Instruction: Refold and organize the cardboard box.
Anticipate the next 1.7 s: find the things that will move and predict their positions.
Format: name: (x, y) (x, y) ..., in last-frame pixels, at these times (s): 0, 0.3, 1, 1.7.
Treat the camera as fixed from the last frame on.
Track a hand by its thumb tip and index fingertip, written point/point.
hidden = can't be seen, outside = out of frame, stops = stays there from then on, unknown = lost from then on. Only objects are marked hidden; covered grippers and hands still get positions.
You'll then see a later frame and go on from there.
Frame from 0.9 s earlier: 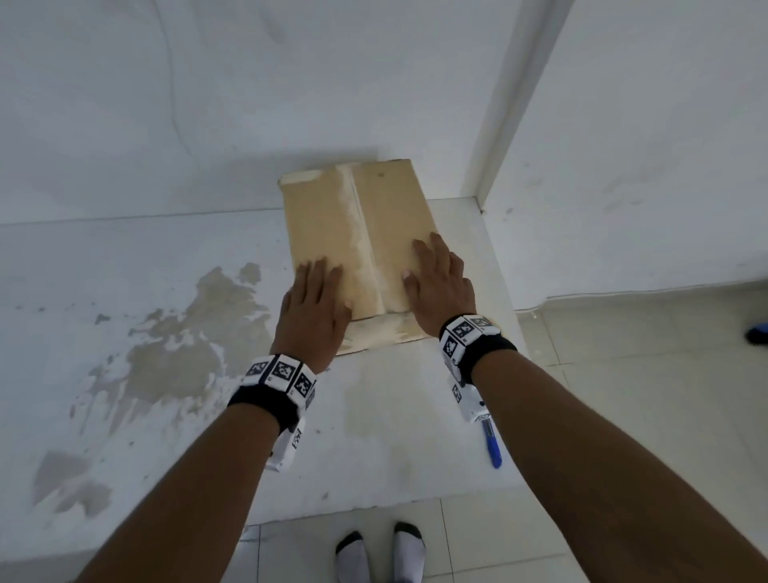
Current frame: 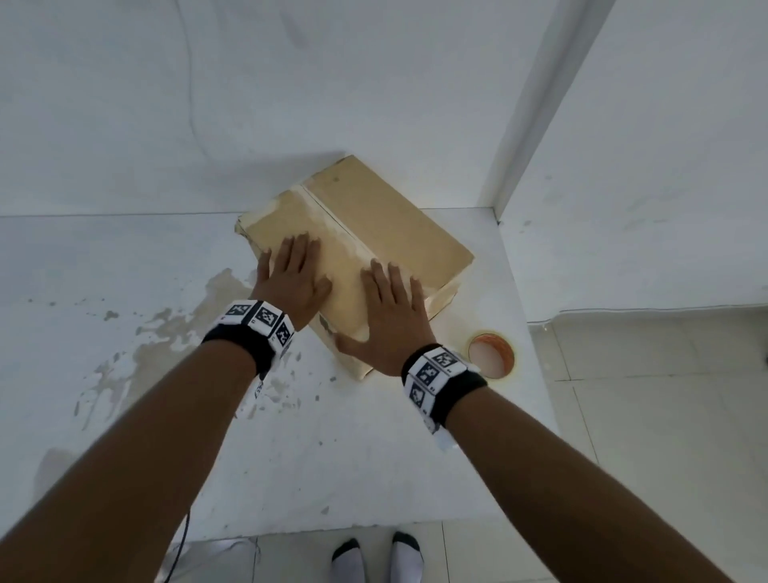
brown cardboard box: (355, 252) (362, 253) (384, 239) (386, 227)
left hand: (326, 276)/(313, 239) (362, 289)/(335, 258) (347, 279)/(333, 238) (348, 265)/(333, 228)
right hand: (332, 336)/(370, 270) (395, 329)/(399, 257) (414, 277)/(437, 228) (412, 264)/(437, 218)

